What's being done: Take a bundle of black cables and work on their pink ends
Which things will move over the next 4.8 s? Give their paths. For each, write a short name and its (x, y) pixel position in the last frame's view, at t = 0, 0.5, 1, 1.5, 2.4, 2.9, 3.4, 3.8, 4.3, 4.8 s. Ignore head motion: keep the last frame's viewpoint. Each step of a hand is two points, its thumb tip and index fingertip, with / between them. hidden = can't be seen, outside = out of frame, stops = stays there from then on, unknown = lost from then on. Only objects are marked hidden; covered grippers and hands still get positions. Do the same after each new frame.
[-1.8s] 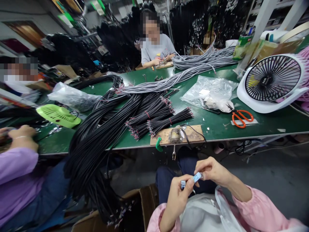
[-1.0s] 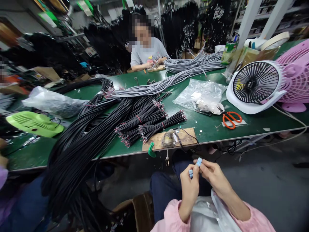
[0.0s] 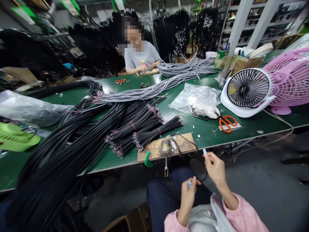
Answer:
light blue clothespin half: (205, 152) (207, 153) (206, 152) (181, 182) (169, 207) stops
light blue clothespin half: (190, 184) (179, 185) (179, 198) (171, 192) (166, 208) (166, 210) (168, 212) (167, 209) (165, 211) (168, 214)
left hand: (197, 177)/(201, 186) (187, 183)/(187, 183) (187, 195)/(187, 197) (174, 192)/(174, 179) (168, 211)/(167, 191) (168, 210)/(167, 192) (171, 212)/(171, 197) (171, 211)/(173, 202) (168, 212)/(170, 202) (171, 213)/(172, 204)
right hand: (204, 155)/(203, 159) (205, 156)/(205, 157) (206, 155)/(204, 158) (184, 188)/(180, 184) (177, 215)/(169, 205) (177, 216)/(168, 207) (171, 214)/(170, 208) (172, 206)/(170, 204) (172, 211)/(168, 207) (172, 218)/(171, 208)

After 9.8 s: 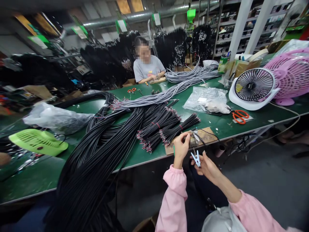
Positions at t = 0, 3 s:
light blue clothespin half: (198, 159) (209, 159)
light blue clothespin half: (195, 159) (206, 160)
right hand: (203, 152)/(193, 161) (243, 158)/(236, 123)

